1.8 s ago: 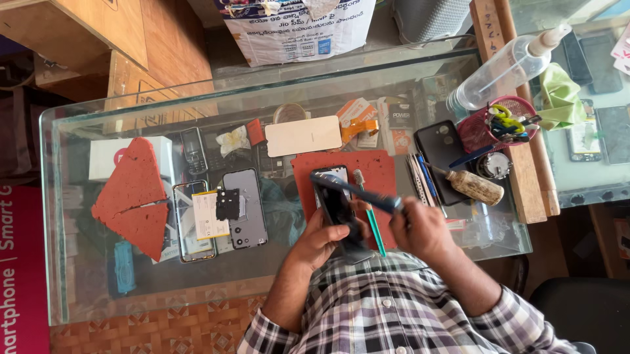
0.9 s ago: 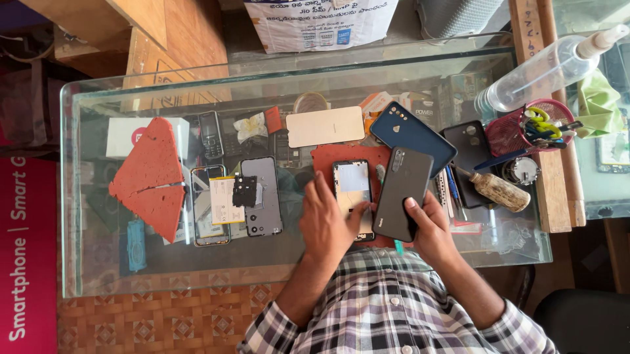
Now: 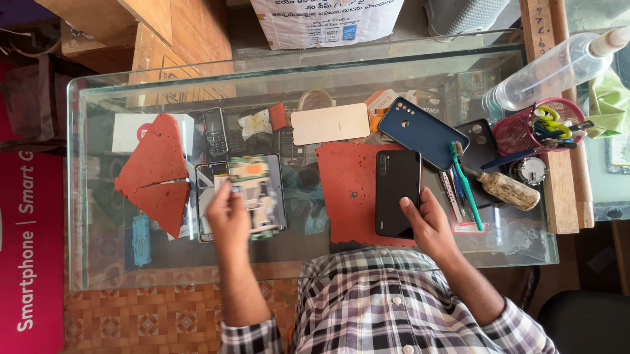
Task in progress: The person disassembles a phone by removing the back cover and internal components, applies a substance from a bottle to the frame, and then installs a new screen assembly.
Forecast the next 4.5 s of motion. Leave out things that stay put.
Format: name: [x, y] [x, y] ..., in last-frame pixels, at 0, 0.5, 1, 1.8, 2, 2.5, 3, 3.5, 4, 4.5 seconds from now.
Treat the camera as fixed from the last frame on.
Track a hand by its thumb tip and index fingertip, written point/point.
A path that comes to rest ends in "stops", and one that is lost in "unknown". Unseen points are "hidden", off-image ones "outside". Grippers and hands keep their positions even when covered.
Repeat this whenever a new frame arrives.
black Redmi phone: [398, 194] [399, 192] [398, 192] [397, 192] [397, 192] [395, 192] [395, 192] [390, 193] [375, 198] [385, 208]
blue phone case: [423, 133] [423, 133] [423, 133] [423, 133] [423, 133] [423, 133] [423, 133] [423, 133] [423, 133] [452, 101]
opened phone frame with circuit board: [255, 196] [216, 204] [299, 195] [219, 203] [217, 202] [216, 203] [215, 205] [210, 207] [216, 206] [216, 206]
grey phone back cover: [278, 192] [278, 192] [278, 192] [278, 192] [278, 192] [263, 185] [263, 184] [252, 187] [255, 198] [255, 198]
left hand: [236, 194]/[232, 180] [200, 202]/[192, 184] [287, 189]/[285, 175] [202, 200]/[194, 183] [209, 193]/[188, 189] [294, 195]/[268, 165] [276, 191]/[258, 176] [273, 186]/[253, 170] [376, 189]/[377, 181] [357, 182]/[394, 187]
right hand: [405, 200]/[401, 194] [406, 195]/[405, 196] [406, 196]/[402, 193] [406, 195]/[403, 195] [405, 194]/[404, 196] [404, 195]/[403, 198] [403, 196]/[406, 203] [400, 195]/[401, 200] [411, 185]/[422, 185] [423, 148]/[439, 131]

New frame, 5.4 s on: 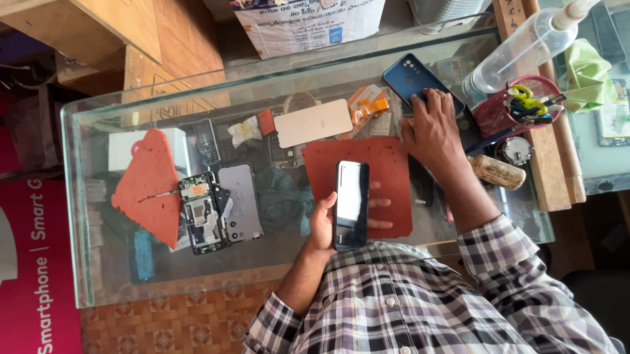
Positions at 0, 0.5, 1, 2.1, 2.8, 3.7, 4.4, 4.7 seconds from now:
black Redmi phone: [350, 205] [343, 200] [348, 196] [349, 193] [349, 195] [348, 196] [347, 194] [338, 193]
blue phone case: [420, 87] [395, 107] [391, 115] stops
stained squeeze bottle with needle tip: [497, 172] [497, 172] [497, 172] [485, 167] [408, 198] [409, 193] [426, 184] [418, 185]
left hand: [332, 193]/[367, 179] [322, 188]/[358, 172] [327, 178]/[363, 167] [319, 172]/[359, 166] [328, 184]/[364, 169] [326, 186]/[364, 173] [324, 185]/[360, 171] [312, 177]/[344, 163]
right hand: [404, 121]/[415, 95] [381, 144]/[386, 122] [464, 142]/[464, 134] [479, 179]/[490, 151] [391, 213]/[409, 182] [394, 206]/[412, 178] [412, 194]/[431, 169] [406, 194]/[423, 170]

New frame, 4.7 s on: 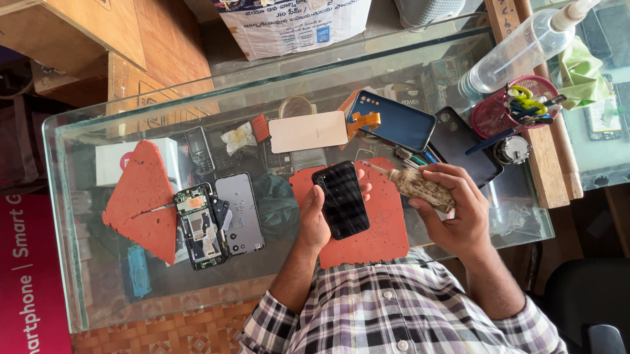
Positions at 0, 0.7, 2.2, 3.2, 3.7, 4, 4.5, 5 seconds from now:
stained squeeze bottle with needle tip: [423, 190] [418, 192] [418, 214] [421, 232] [424, 239] [428, 241] [435, 219] [439, 220]
left hand: [315, 185]/[346, 169] [314, 184]/[348, 169] [333, 186]/[346, 167] [333, 185]/[346, 170] [333, 184]/[347, 168] [325, 183]/[343, 168] [319, 190]/[301, 175] [322, 203]/[301, 190]
right hand: [411, 199]/[427, 174] [404, 203]/[420, 177] [407, 227]/[422, 199] [411, 243]/[422, 217] [414, 253]/[422, 225] [418, 253]/[426, 226] [423, 231]/[437, 206] [430, 227]/[443, 203]

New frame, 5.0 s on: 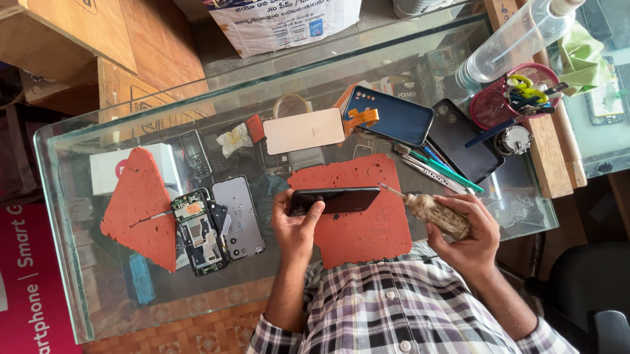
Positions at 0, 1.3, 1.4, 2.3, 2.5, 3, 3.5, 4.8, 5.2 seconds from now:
black Redmi phone: [333, 201] [330, 201] [331, 200] [329, 196] [338, 190] [340, 181] [343, 190] stops
stained squeeze bottle with needle tip: [438, 215] [431, 225] [429, 226] [440, 222] [451, 219] [449, 217] [437, 215] [425, 220] [422, 228]
left hand: [319, 204]/[298, 191] [318, 206]/[303, 196] [318, 206]/[302, 196] [310, 201]/[300, 194] [313, 202]/[301, 192] [343, 213]/[329, 186] [342, 203]/[325, 184] stops
right hand: [429, 223]/[441, 198] [422, 231]/[433, 208] [420, 232]/[431, 209] [432, 229]/[444, 207] [441, 224]/[455, 204] [440, 222]/[454, 202] [422, 228]/[444, 201] [414, 232]/[430, 206] [412, 237]/[425, 210]

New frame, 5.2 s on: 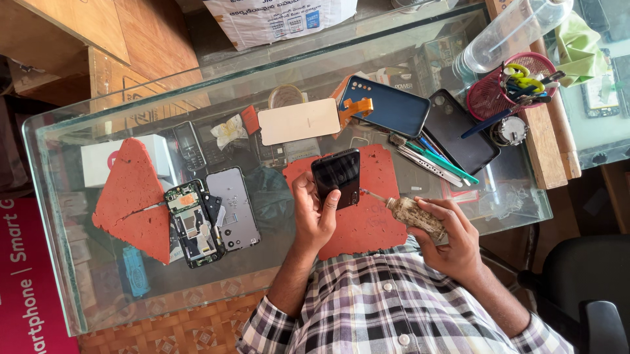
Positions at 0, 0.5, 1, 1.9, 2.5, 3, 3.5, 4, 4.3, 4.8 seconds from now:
black Redmi phone: [337, 179] [335, 176] [332, 176] [329, 178] [330, 181] [333, 185] [337, 187] [351, 190] stops
stained squeeze bottle with needle tip: [418, 218] [414, 224] [417, 225] [530, 159] [532, 154] [527, 157] stops
plain steel tweezers: [426, 166] [426, 166] [426, 166] [426, 166] [426, 166] [429, 174] [432, 183] [453, 180] [435, 197] [427, 204]
left hand: [336, 192]/[319, 174] [335, 189]/[316, 171] [333, 189]/[314, 172] [330, 189]/[312, 169] [329, 191]/[312, 170] [330, 195]/[314, 174] [339, 192]/[318, 167] [349, 200]/[335, 183] stops
right hand: [408, 228]/[422, 200] [406, 235]/[415, 208] [409, 233]/[418, 209] [508, 164]/[559, 146] [502, 161]/[546, 158] [414, 176]/[417, 167] [422, 182]/[416, 161] [420, 179]/[422, 170] [404, 189]/[410, 178] [399, 188]/[401, 183]

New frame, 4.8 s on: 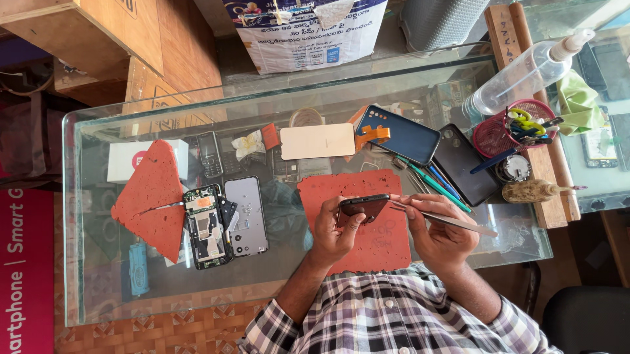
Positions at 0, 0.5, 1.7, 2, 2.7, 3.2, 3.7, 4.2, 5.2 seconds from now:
black Redmi phone: [363, 208] [361, 205] [358, 198] [359, 201] [370, 207] [369, 207] [373, 209] [370, 205] [347, 209]
plain steel tweezers: [445, 218] [471, 175] [464, 172] stops
perforated steel tweezers: [418, 183] [418, 183] [448, 194] [418, 195] [457, 205] [452, 205] [437, 189] [429, 189] [410, 198]
left hand: [360, 217]/[347, 198] [360, 215]/[348, 197] [356, 209]/[346, 188] [357, 211]/[347, 191] [365, 219]/[353, 199] [365, 220]/[353, 200] [366, 219]/[355, 202] [375, 216]/[378, 202] [347, 184]/[331, 190]
right hand: [411, 207]/[414, 203] [435, 192]/[440, 189] [436, 198]/[439, 194] [404, 203]/[408, 193] [425, 201]/[431, 195] [424, 203]/[430, 197] [419, 192]/[420, 193] [413, 191]/[412, 188] [388, 201]/[387, 193]

